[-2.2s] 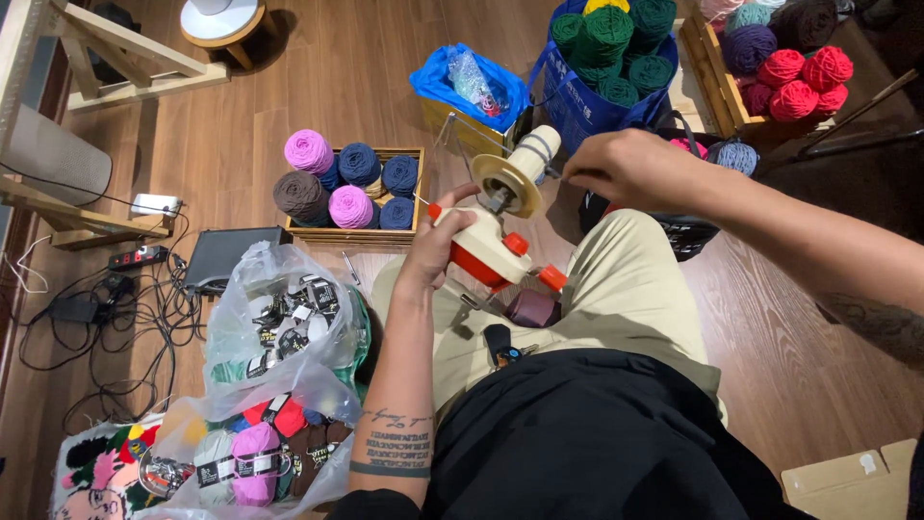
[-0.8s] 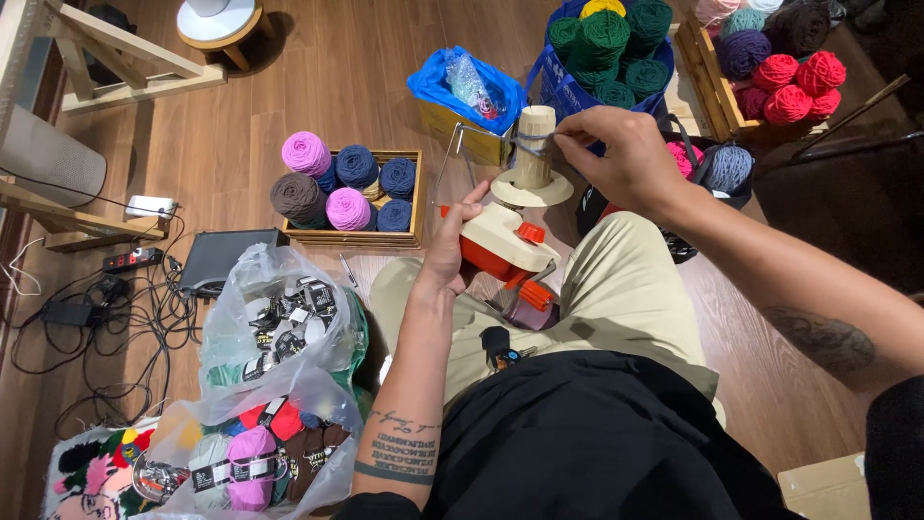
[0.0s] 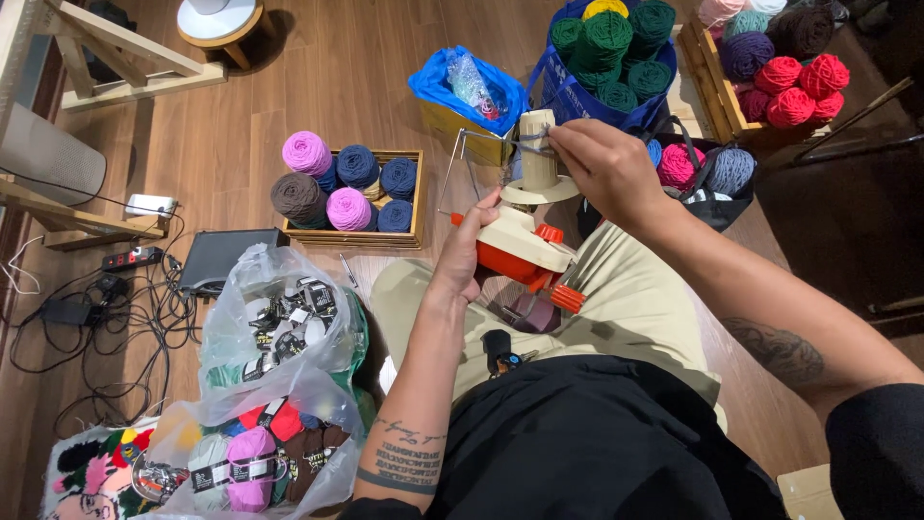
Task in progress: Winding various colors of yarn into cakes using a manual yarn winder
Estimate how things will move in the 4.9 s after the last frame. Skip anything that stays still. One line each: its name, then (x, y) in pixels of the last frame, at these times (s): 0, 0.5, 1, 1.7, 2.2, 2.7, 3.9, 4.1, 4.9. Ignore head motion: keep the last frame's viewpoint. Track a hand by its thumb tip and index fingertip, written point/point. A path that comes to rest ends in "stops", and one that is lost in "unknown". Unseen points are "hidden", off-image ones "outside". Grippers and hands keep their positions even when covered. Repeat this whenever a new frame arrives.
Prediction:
cream and red yarn winder: (520, 238) (522, 240) (527, 233) (537, 225) (549, 210) (528, 186) (496, 156) stops
left hand: (490, 213)/(490, 189) (495, 213)/(492, 192) (500, 206)/(502, 188) (508, 201)/(509, 174) (521, 168)/(540, 153) (480, 144)/(502, 140) (469, 147)/(476, 137) (474, 138)/(466, 143) (484, 140)/(478, 138)
right hand: (558, 140)/(548, 128) (554, 147)/(559, 138) (560, 131)/(554, 120) (592, 99)/(596, 74) (571, 151)/(569, 117) (526, 210)/(512, 176) (564, 109)/(567, 109) (579, 113)/(575, 113) (571, 180)/(566, 169)

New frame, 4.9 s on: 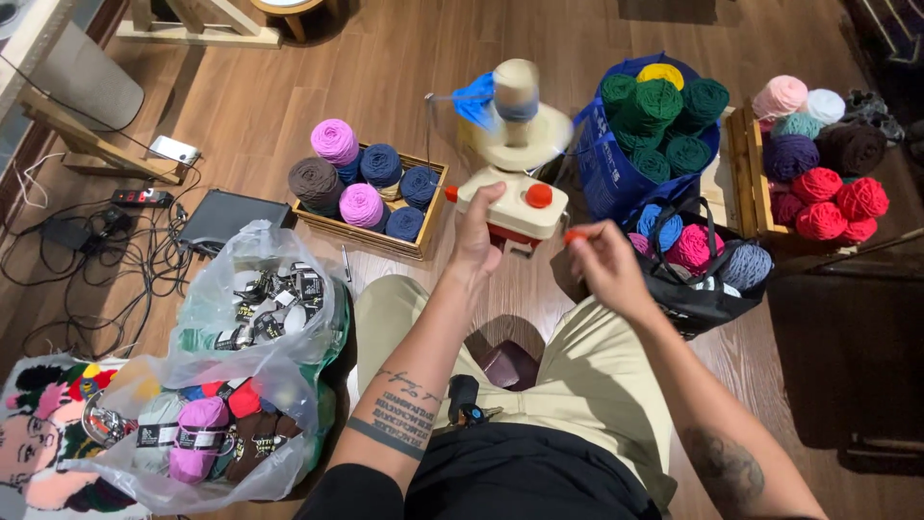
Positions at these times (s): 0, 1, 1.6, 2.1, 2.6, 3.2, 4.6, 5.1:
cream and red yarn winder: (513, 202) (512, 210) (515, 221) (499, 211) (503, 214) (521, 221) (515, 207) (502, 200)
left hand: (501, 182)/(498, 175) (500, 189)/(488, 182) (505, 201)/(496, 194) (483, 198)/(476, 193) (494, 195)/(479, 187) (511, 206)/(498, 200) (509, 179)/(495, 172) (494, 174)/(481, 170)
right hand: (578, 241)/(576, 229) (560, 256)/(561, 247) (579, 235)/(580, 232) (550, 262)/(552, 255) (564, 238)/(565, 223) (603, 199)/(608, 186) (559, 262)/(561, 249) (547, 262)/(547, 247)

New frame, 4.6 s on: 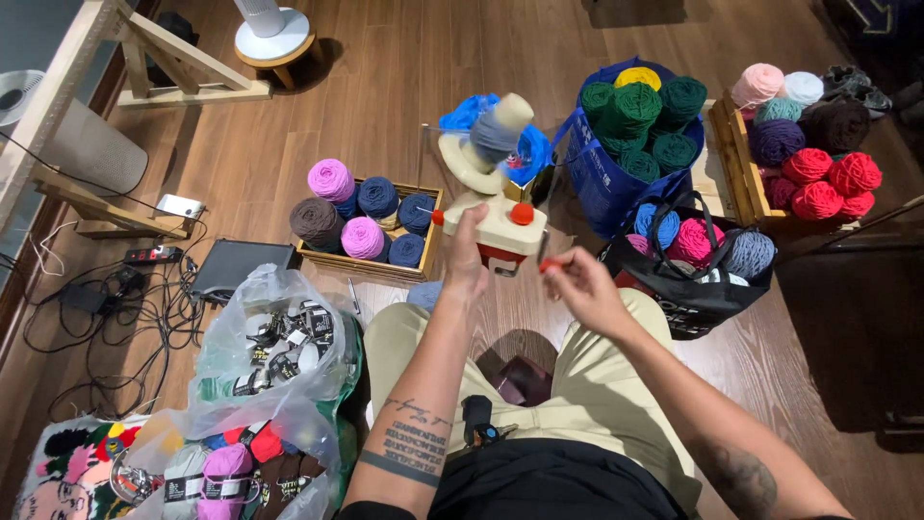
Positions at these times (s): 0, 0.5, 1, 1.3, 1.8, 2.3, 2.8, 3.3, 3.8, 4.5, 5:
cream and red yarn winder: (498, 222) (485, 217) (494, 218) (515, 239) (515, 242) (515, 241) (509, 241) (484, 222) (494, 240) (495, 239) (503, 245)
left hand: (488, 197)/(476, 191) (473, 194)/(462, 190) (482, 204)/(470, 200) (505, 224)/(494, 220) (509, 225)/(492, 221) (509, 224)/(492, 220) (501, 221)/(486, 217) (472, 205)/(465, 203) (489, 222)/(473, 219) (487, 223)/(471, 221) (494, 230)/(482, 226)
right hand: (547, 270)/(548, 258) (534, 271)/(533, 257) (544, 270)/(543, 255) (592, 208)/(592, 195) (586, 220)/(587, 208) (580, 228)/(581, 221) (559, 265)/(559, 255) (531, 276)/(533, 262) (557, 246)/(555, 239) (553, 259)/(553, 251) (574, 213)/(574, 205)

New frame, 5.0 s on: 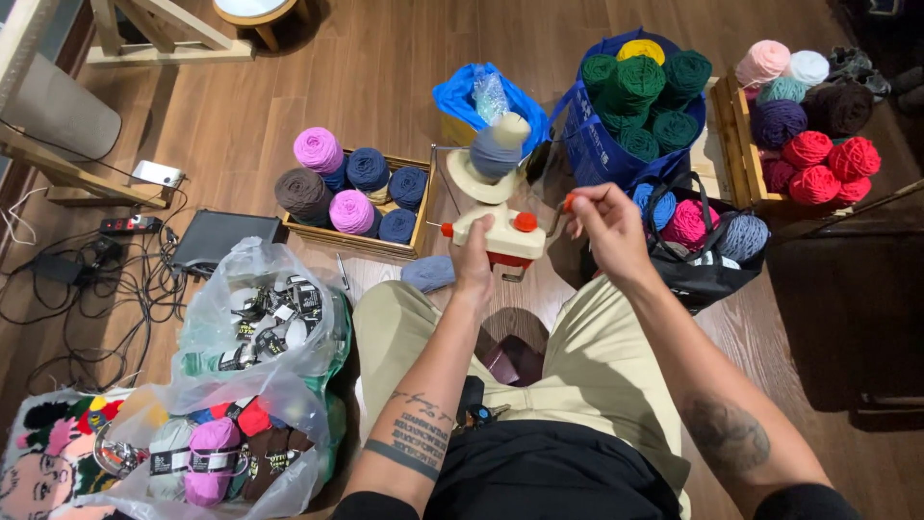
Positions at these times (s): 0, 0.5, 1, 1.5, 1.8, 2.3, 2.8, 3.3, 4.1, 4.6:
cream and red yarn winder: (501, 231) (505, 231) (497, 233) (511, 242) (494, 225) (503, 239) (506, 245) (496, 246) (482, 232) (493, 244)
left hand: (492, 215)/(480, 211) (492, 219)/(479, 212) (490, 216)/(476, 211) (504, 228)/(491, 225) (482, 209)/(470, 205) (496, 225)/(483, 220) (492, 231)/(485, 227) (487, 227)/(477, 223) (467, 219)/(459, 214) (488, 230)/(475, 223)
right hand: (576, 199)/(576, 191) (570, 222)/(570, 215) (562, 249)/(560, 238) (588, 211)/(588, 199) (539, 280)/(540, 267) (567, 246)/(566, 242) (584, 211)/(587, 201) (552, 269)/(551, 260) (533, 287)/(536, 273) (567, 227)/(568, 217)

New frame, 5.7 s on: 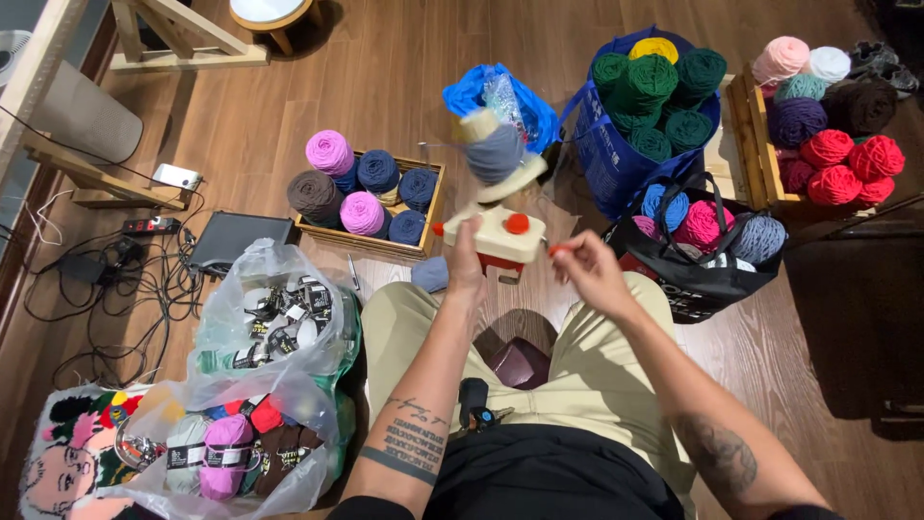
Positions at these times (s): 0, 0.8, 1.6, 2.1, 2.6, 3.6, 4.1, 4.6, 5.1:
cream and red yarn winder: (497, 233) (493, 233) (500, 230) (508, 238) (520, 214) (519, 223) (515, 231) (501, 225) (508, 231)
left hand: (481, 218)/(473, 213) (482, 219)/(469, 212) (488, 215)/(480, 207) (496, 225)/(492, 219) (500, 191)/(499, 188) (510, 208)/(502, 200) (499, 211)/(494, 206) (484, 207)/(477, 203) (495, 220)/(487, 216)
right hand: (557, 254)/(561, 246) (545, 283)/(547, 273) (545, 277)/(550, 266) (587, 214)/(592, 201) (612, 193)/(617, 178) (604, 196)/(608, 183) (590, 220)/(594, 211) (545, 280)/(550, 265) (560, 247)/(566, 239)

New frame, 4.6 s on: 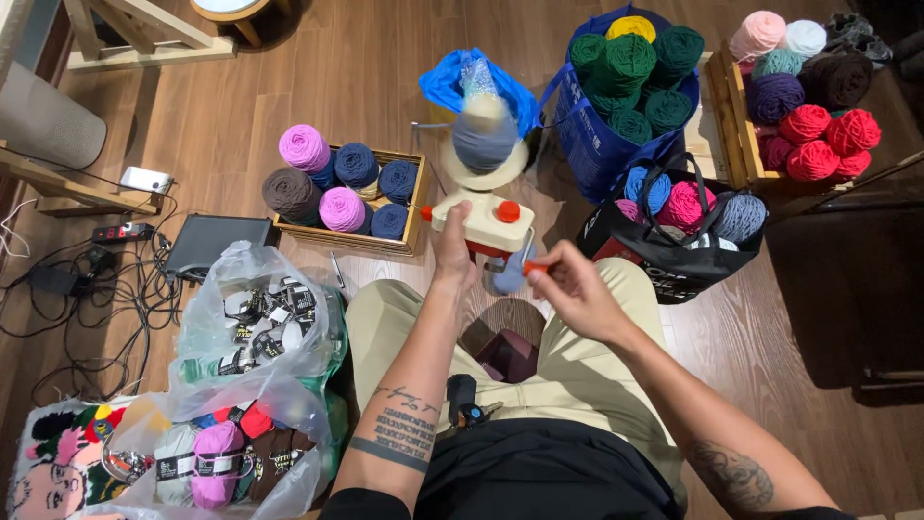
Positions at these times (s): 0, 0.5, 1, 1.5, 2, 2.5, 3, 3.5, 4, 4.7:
cream and red yarn winder: (485, 221) (493, 226) (499, 233) (497, 227) (486, 211) (491, 224) (497, 218) (511, 213) (526, 214) (532, 221)
left hand: (467, 202)/(461, 198) (480, 216)/(472, 211) (483, 218)/(475, 214) (487, 214)/(482, 207) (469, 195)/(465, 194) (480, 210)/(470, 204) (482, 207)/(473, 202) (498, 198)/(486, 192) (513, 202)/(502, 195) (524, 204)/(515, 196)
right hand: (532, 276)/(537, 260) (545, 241)/(551, 233) (568, 201)/(574, 188) (560, 227)/(565, 217) (535, 259)/(538, 244) (556, 208)/(561, 197) (557, 236)/(563, 228) (565, 245)/(568, 231) (604, 196)/(608, 186) (608, 207)/(612, 199)

